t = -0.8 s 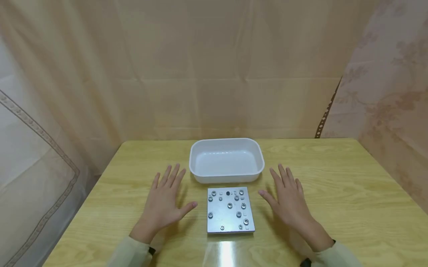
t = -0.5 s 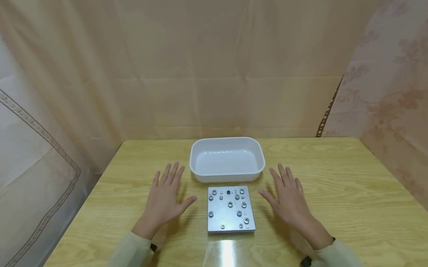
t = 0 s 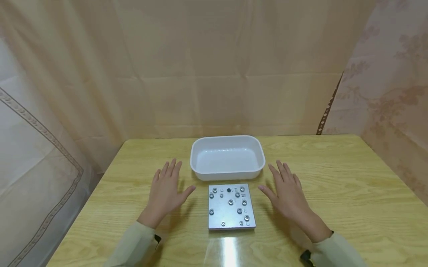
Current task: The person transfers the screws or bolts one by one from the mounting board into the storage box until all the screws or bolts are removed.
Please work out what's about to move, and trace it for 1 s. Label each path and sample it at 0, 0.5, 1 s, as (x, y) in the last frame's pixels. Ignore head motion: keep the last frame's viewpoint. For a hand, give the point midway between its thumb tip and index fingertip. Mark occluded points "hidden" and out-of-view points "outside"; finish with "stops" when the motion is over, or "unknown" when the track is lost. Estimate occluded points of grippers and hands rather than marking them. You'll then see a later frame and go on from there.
left hand: (188, 174) (188, 165) (191, 159)

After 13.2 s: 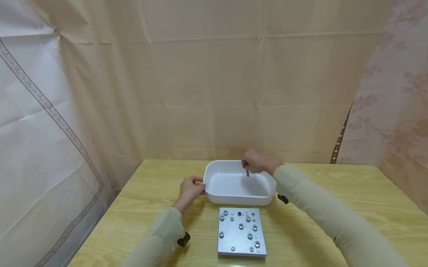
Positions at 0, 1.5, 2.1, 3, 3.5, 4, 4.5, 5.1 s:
silver socket-head bolt: (247, 171) (232, 186) (232, 186) hidden hidden hidden hidden hidden
right hand: (246, 169) (237, 178) (238, 196) (238, 213) stops

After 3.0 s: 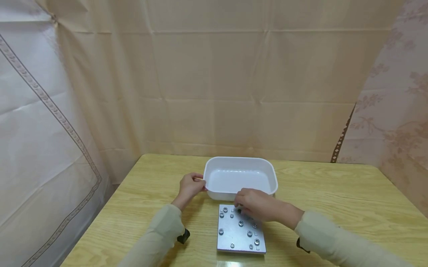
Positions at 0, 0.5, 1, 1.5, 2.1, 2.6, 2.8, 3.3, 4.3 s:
black bolt: (239, 210) (239, 210) (239, 210) (239, 210) (239, 210) (239, 209) (239, 208) (239, 208) (240, 194)
right hand: (239, 211) (238, 213) (237, 213) (237, 213) (238, 212) (238, 211) (238, 210) (238, 208) (240, 195)

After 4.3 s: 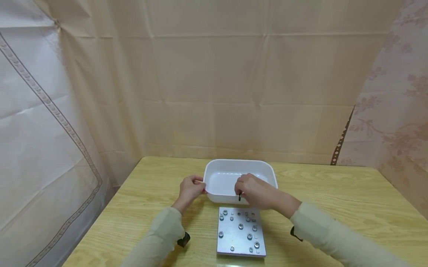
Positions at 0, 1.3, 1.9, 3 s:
black bolt: (239, 197) (246, 177) (250, 176) hidden
right hand: (239, 197) (245, 174) (250, 173) (241, 192)

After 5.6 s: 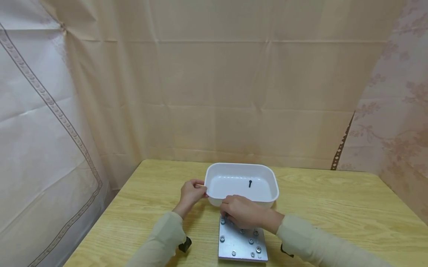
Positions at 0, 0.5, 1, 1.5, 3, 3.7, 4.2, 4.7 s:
silver socket-head bolt: (226, 215) (226, 215) (226, 215) (226, 214) (239, 191) (246, 184) (248, 179) (243, 175)
right hand: (224, 217) (224, 216) (224, 216) (225, 215) (238, 191) (246, 184) (247, 178) (242, 173)

